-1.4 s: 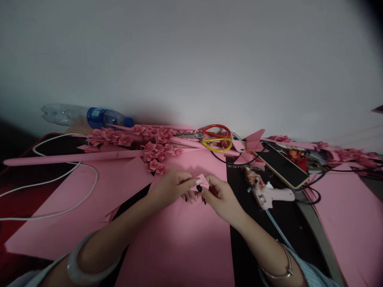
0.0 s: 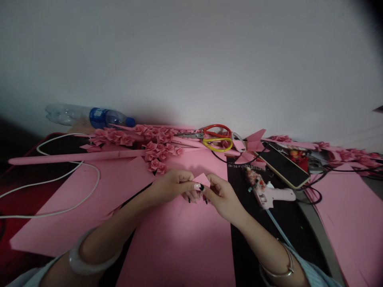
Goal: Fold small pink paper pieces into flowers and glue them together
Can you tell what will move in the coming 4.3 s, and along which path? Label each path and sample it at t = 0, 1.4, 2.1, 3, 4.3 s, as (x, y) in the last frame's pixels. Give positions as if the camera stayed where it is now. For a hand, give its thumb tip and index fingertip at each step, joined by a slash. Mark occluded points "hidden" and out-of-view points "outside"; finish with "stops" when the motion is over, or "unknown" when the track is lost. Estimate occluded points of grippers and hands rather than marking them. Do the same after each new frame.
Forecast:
left hand: (202, 185)/(196, 194) (198, 176)/(196, 188) unknown
right hand: (199, 186)/(203, 192) (202, 187)/(205, 175) (207, 182)/(205, 184) (208, 180)/(210, 189) (207, 181)/(208, 188)

